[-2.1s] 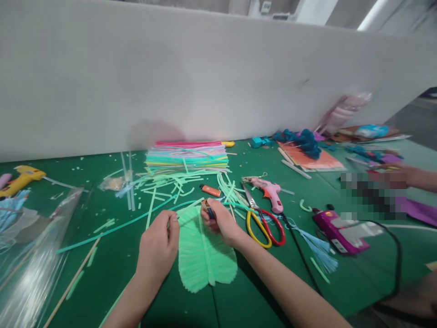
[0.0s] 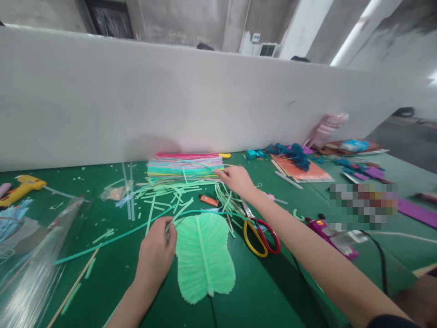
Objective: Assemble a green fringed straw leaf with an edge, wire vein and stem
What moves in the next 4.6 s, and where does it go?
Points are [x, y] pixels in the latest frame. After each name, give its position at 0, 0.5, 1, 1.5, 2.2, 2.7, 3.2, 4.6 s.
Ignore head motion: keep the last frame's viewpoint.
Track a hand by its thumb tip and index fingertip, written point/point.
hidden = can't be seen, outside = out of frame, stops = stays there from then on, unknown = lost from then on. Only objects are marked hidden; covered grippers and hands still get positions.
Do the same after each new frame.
orange lighter: [209, 200] [207, 195] [227, 193] [218, 213] [214, 226] [211, 223] [209, 220] [210, 217]
light green pipe cleaner: [173, 219] [102, 208] [97, 205] [167, 214] [172, 221] [176, 222] [176, 222] [176, 226]
left hand: [175, 225]/[174, 221] [107, 183]/[117, 186] [102, 184]/[118, 182] [168, 221]/[166, 217] [169, 233]/[174, 225] [171, 235]/[176, 226] stops
right hand: [216, 171]/[223, 180] [208, 197]/[208, 192] [227, 188]/[223, 197] [220, 202]/[206, 213] [210, 214]/[210, 235] [209, 217]/[211, 231] [209, 215]/[208, 230] [211, 211]/[208, 226]

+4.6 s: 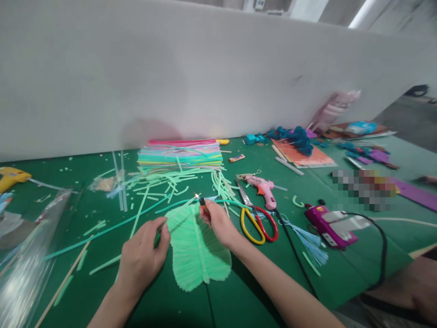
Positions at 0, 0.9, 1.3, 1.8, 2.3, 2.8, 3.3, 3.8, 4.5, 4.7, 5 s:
orange lighter: [203, 207] [197, 214] [195, 217] [198, 212] [197, 212] [204, 207] [206, 206] [207, 209] [191, 217] [194, 217] [198, 222]
light green pipe cleaner: [167, 217] [168, 218] [168, 217] [167, 217] [167, 217] [166, 217] [165, 217] [165, 217] [166, 217] [165, 215] [171, 226]
left hand: [166, 227]/[167, 220] [167, 228]/[168, 221] [167, 228]/[169, 220] [165, 228]/[166, 222] [166, 227]/[167, 221] [164, 227]/[166, 221] [164, 227]/[165, 221] [164, 226]/[166, 220] [166, 226]/[167, 220] [164, 223]/[165, 219] [174, 228]/[176, 234]
right hand: [206, 200]/[203, 215] [199, 208]/[196, 221] [198, 210]/[194, 225] [201, 205]/[197, 220] [201, 207]/[197, 221] [205, 201]/[202, 214] [209, 199]/[205, 212] [207, 199]/[204, 212] [191, 213]/[192, 227] [180, 225]/[183, 220] [177, 223]/[175, 224]

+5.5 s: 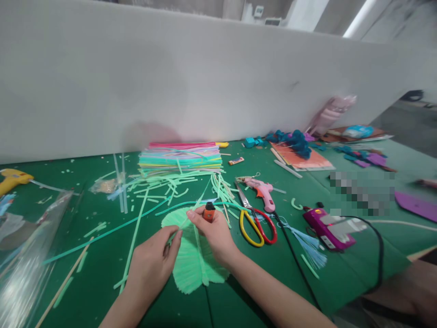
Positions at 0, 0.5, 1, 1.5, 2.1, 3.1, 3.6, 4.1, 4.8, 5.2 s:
orange lighter: [209, 214] [203, 212] [202, 214] [199, 214] [201, 211] [204, 209] [201, 212] [198, 213] [196, 214] [194, 218]
light green pipe cleaner: [180, 231] [169, 224] [170, 222] [172, 224] [173, 226] stops
left hand: [180, 235]/[179, 233] [169, 227]/[168, 227] [170, 228]/[169, 227] [171, 229]/[171, 229] [172, 230]/[171, 229] [174, 230]/[174, 230] stops
right hand: [188, 212]/[193, 220] [204, 201]/[197, 221] [203, 208]/[205, 221] [201, 211]/[200, 223] [203, 208]/[201, 220] [205, 204]/[203, 218] [203, 208]/[200, 220] [201, 209]/[198, 221] [198, 212]/[196, 223] [196, 214]/[195, 226]

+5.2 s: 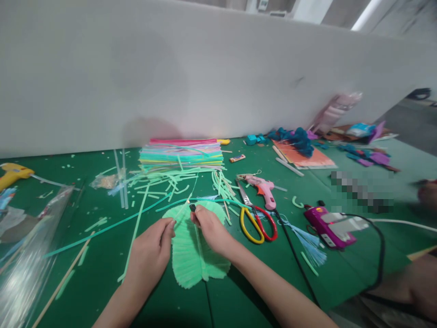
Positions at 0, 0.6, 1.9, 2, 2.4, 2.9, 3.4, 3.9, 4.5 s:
orange lighter: [195, 214] [195, 214] [199, 209] [200, 208] [201, 209] [203, 207] [211, 202] [213, 194] [203, 202]
left hand: [173, 226]/[175, 225] [173, 226]/[176, 226] [174, 228]/[177, 229] [175, 227]/[177, 228] [175, 228]/[178, 228] [176, 229]/[178, 229] [179, 231]/[181, 232] [178, 229]/[178, 235] [178, 224]/[179, 239]
right hand: [197, 211]/[195, 223] [197, 210]/[195, 222] [201, 205]/[196, 215] [202, 204]/[197, 215] [202, 204]/[198, 214] [204, 202]/[201, 214] [212, 196]/[208, 206] [214, 190]/[206, 192] [181, 222]/[179, 221]

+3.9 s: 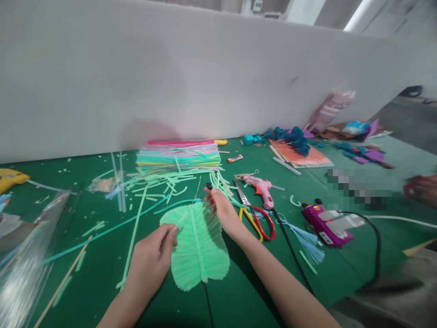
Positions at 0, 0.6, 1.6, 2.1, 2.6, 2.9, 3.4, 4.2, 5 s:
orange lighter: [211, 195] [201, 204] stops
light green pipe cleaner: [178, 228] [176, 225] [253, 225] [255, 224] [253, 229] [253, 229] [253, 231] [167, 202] [148, 179]
left hand: [176, 232]/[177, 238] [176, 226]/[178, 242] [144, 211]/[148, 210] [153, 216]/[157, 214] [155, 218]/[160, 215] [168, 226]/[172, 215] [182, 239]/[185, 216] [148, 216]/[149, 213] [138, 180]/[139, 182]
right hand: [212, 191]/[204, 194] [179, 225]/[177, 223] [210, 222]/[207, 226] [211, 223]/[209, 228] [210, 228]/[209, 233] [211, 228]/[210, 233] [210, 228]/[208, 234] [148, 180]/[156, 179] [177, 176]/[175, 179]

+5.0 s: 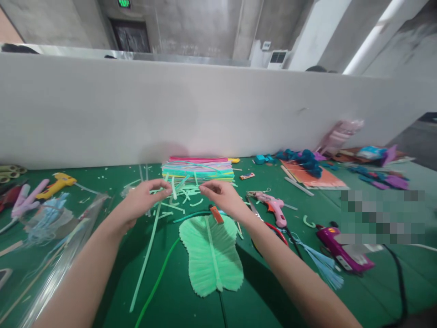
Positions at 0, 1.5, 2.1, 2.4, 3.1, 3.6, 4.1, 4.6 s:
light green pipe cleaner: [173, 189] [152, 192] [139, 220] stops
long teal pipe cleaner: hidden [168, 176] [152, 246] [148, 252] [173, 224] [179, 225] [166, 220] [156, 223]
left hand: [171, 188]/[169, 190] [165, 190]/[159, 174] [149, 207]/[153, 194] [177, 210]/[178, 224] [191, 224]/[192, 220] [181, 221]/[182, 224] [178, 218]/[179, 218] [171, 215]/[168, 216]
right hand: [201, 187]/[198, 189] [172, 163]/[169, 165] [169, 171]/[164, 174] [173, 173]/[168, 177] [209, 212]/[208, 214] [214, 232]/[210, 234] [216, 228]/[212, 228] [219, 214]/[218, 212]

